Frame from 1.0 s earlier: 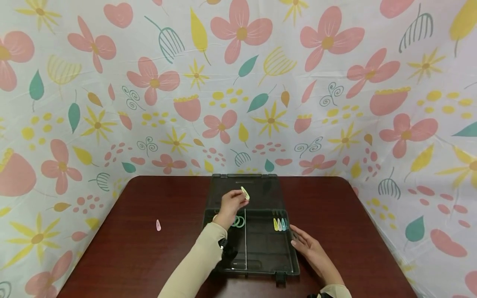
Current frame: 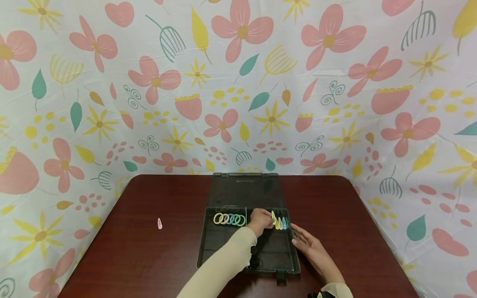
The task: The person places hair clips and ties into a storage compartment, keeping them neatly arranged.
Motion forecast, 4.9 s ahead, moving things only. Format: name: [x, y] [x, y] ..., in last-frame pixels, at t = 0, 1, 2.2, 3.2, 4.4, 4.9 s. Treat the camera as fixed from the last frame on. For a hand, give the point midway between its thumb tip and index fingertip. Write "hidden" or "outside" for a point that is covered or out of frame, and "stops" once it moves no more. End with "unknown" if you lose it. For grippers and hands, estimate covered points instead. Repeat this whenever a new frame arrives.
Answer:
left hand: [282, 219] [279, 221] [279, 220] [220, 194] [161, 221] [167, 222]

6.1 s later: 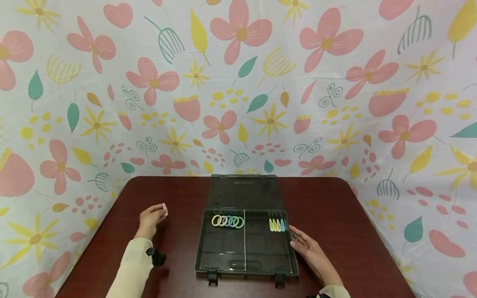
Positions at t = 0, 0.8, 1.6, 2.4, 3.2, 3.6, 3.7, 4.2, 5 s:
pink hair clip: [165, 209] [210, 189] [259, 199] [268, 218] [268, 224] stops
left hand: [172, 208] [218, 188] [267, 198] [276, 218] [277, 225] [274, 225] stops

